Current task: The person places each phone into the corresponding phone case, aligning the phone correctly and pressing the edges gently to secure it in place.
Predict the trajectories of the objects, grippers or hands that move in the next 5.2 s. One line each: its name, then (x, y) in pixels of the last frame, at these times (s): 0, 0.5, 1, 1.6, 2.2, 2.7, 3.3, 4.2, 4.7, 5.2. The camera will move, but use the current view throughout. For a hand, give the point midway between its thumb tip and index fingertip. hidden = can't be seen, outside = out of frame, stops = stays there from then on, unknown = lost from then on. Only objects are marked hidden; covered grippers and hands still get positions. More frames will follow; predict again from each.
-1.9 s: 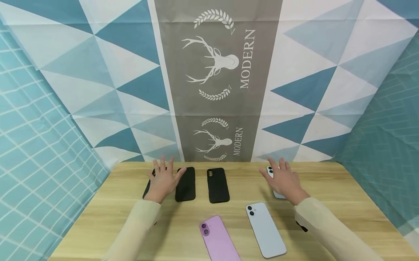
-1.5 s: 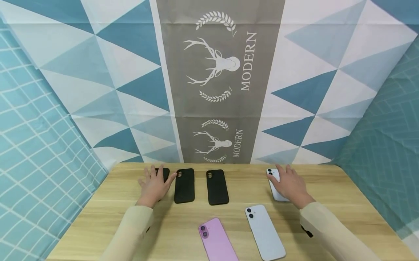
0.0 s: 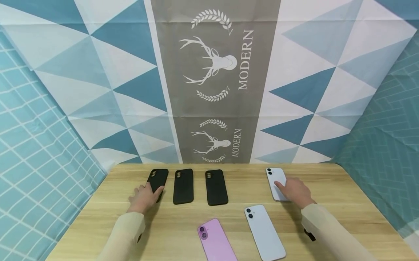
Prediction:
black phone case: (154, 185) (154, 185) (155, 185) (155, 185) (153, 186) (153, 187) (154, 188) (158, 184) (165, 181) (175, 181)
left hand: (150, 187) (151, 190) (150, 193) (150, 191) (144, 190) (139, 189) (139, 191) (144, 187) (152, 183) (162, 182)

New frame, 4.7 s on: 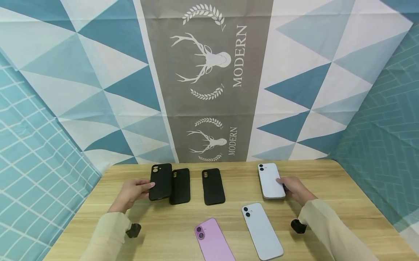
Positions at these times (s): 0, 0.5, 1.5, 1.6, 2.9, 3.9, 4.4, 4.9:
black phone case: (160, 182) (171, 182) (191, 182) (193, 181) (225, 181) (234, 181) (237, 182) (237, 181)
white phone: (271, 181) (267, 180) (256, 181) (255, 181) (244, 182) (241, 181) stops
left hand: (147, 184) (158, 182) (178, 184) (181, 183) (212, 182) (221, 184) (225, 184) (225, 184)
right hand: (276, 182) (271, 181) (259, 182) (257, 182) (246, 183) stops

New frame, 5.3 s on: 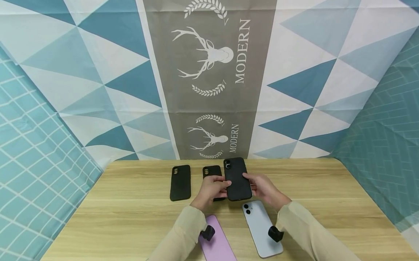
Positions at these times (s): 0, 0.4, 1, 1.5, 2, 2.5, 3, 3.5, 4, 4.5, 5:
black phone case: (238, 179) (238, 179) (241, 181) (240, 189) (237, 195) (234, 196) (234, 195) (224, 182) (220, 178) (221, 178) (223, 181)
white phone: (238, 179) (238, 179) (241, 181) (240, 189) (237, 195) (234, 196) (234, 195) (224, 182) (220, 178) (221, 178) (223, 181)
left hand: (226, 181) (227, 182) (221, 174) (217, 177) (216, 188) (212, 191) (211, 191) (201, 183) stops
right hand: (239, 177) (239, 177) (241, 177) (238, 182) (234, 188) (230, 188) (229, 186) (237, 181) (236, 189) (238, 185) (237, 180)

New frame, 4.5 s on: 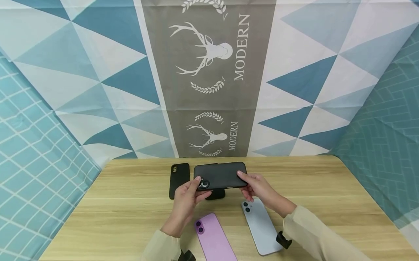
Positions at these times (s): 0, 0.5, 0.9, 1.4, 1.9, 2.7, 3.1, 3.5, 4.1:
black phone case: (221, 176) (222, 179) (221, 175) (219, 173) (218, 179) (228, 196) (230, 199) (227, 190) (228, 177)
white phone: (221, 176) (222, 179) (221, 175) (219, 173) (218, 179) (228, 196) (230, 199) (228, 191) (228, 178)
left hand: (199, 181) (199, 183) (207, 183) (215, 183) (208, 183) (216, 194) (219, 197) (218, 191) (221, 198)
right hand: (238, 183) (236, 178) (236, 173) (234, 175) (234, 177) (225, 177) (229, 178) (237, 172) (243, 165)

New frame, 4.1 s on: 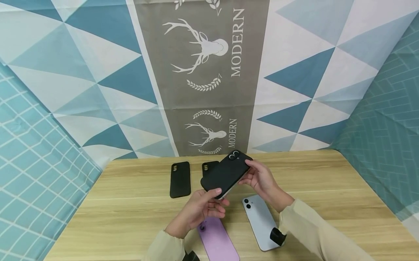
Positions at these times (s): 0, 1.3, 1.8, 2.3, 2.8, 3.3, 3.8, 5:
black phone case: (227, 175) (223, 168) (224, 169) (223, 168) (223, 168) (223, 169) (217, 169) (213, 170)
white phone: (227, 176) (223, 171) (224, 170) (223, 169) (223, 170) (223, 170) (217, 170) (213, 171)
left hand: (220, 196) (205, 180) (205, 179) (204, 179) (205, 179) (204, 180) (213, 176) (228, 178)
right hand: (242, 163) (248, 175) (248, 178) (247, 176) (246, 178) (246, 178) (240, 181) (235, 182)

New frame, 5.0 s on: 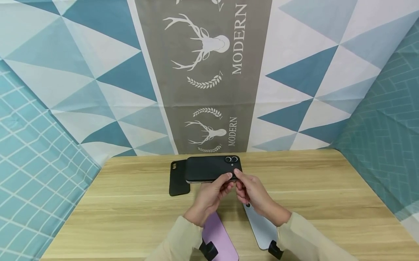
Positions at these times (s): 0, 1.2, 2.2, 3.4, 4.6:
black phone case: (213, 169) (217, 168) (230, 166) (239, 166) (240, 167)
white phone: (213, 170) (217, 169) (230, 167) (239, 166) (240, 167)
left hand: (228, 177) (229, 176) (220, 173) (216, 176) (218, 182)
right hand: (235, 181) (235, 179) (228, 182) stops

